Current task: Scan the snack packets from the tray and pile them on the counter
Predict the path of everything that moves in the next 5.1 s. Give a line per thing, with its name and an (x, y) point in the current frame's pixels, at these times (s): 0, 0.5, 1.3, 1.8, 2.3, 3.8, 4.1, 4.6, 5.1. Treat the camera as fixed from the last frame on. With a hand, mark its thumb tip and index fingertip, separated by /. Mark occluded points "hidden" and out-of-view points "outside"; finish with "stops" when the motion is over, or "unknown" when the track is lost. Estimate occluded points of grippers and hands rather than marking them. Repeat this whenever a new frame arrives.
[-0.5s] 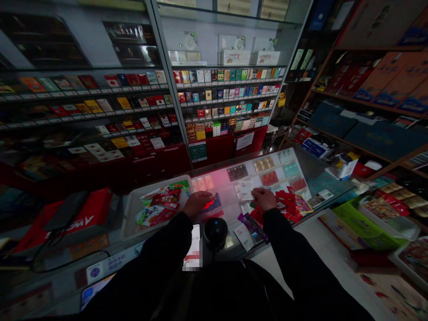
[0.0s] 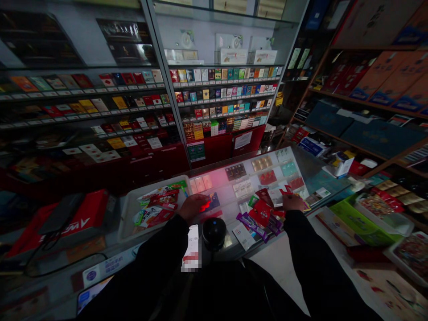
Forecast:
white snack packet: (263, 194) (277, 197) stops
green and white snack packet: (175, 186) (175, 186) (175, 186) (176, 187) hidden (211, 193) (214, 200) (218, 196) (249, 198)
left hand: (210, 200)/(208, 200) (209, 201)/(207, 202) (173, 189)/(168, 185) (177, 185)/(174, 188) unknown

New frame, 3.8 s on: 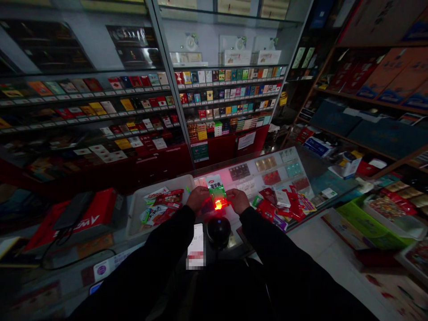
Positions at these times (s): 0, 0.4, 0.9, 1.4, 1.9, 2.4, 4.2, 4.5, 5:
green and white snack packet: (217, 191) (219, 197) (224, 193) (255, 195) (277, 204) (260, 190) stops
slim red snack packet: (174, 193) (174, 193) (174, 193) (174, 193) (174, 193) (174, 193) (175, 192) (182, 194) (205, 193)
left hand: (213, 196)/(208, 191) (213, 201)/(210, 196) (219, 195)/(214, 191) (245, 194)/(239, 189) (250, 200)/(244, 195) (236, 200)/(233, 196) (176, 205)/(180, 202) (183, 197)/(184, 193) (210, 197)/(213, 190)
right hand: (226, 198)/(225, 196) (228, 205)/(226, 201) (232, 197)/(233, 194) (257, 197)/(256, 195) (279, 207)/(278, 208) (279, 204)/(280, 206) (260, 201)/(258, 202) (254, 197)/(253, 198) (225, 193)/(224, 192)

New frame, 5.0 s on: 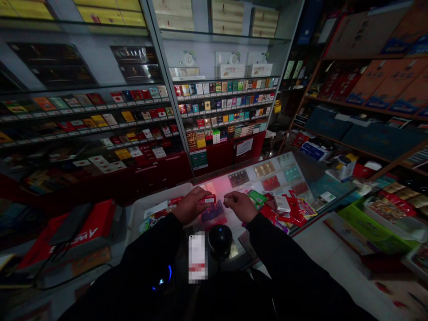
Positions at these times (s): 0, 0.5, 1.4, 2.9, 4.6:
slim red snack packet: (206, 201) (211, 203) (206, 201) (218, 208) hidden
left hand: (211, 205)/(214, 198) (216, 208)/(214, 194) (208, 200)/(202, 196) (219, 203)/(215, 203) unknown
right hand: (225, 200)/(225, 199) (218, 201)/(217, 202) (216, 203)/(215, 201) (222, 214)/(221, 207) (255, 210)/(257, 208)

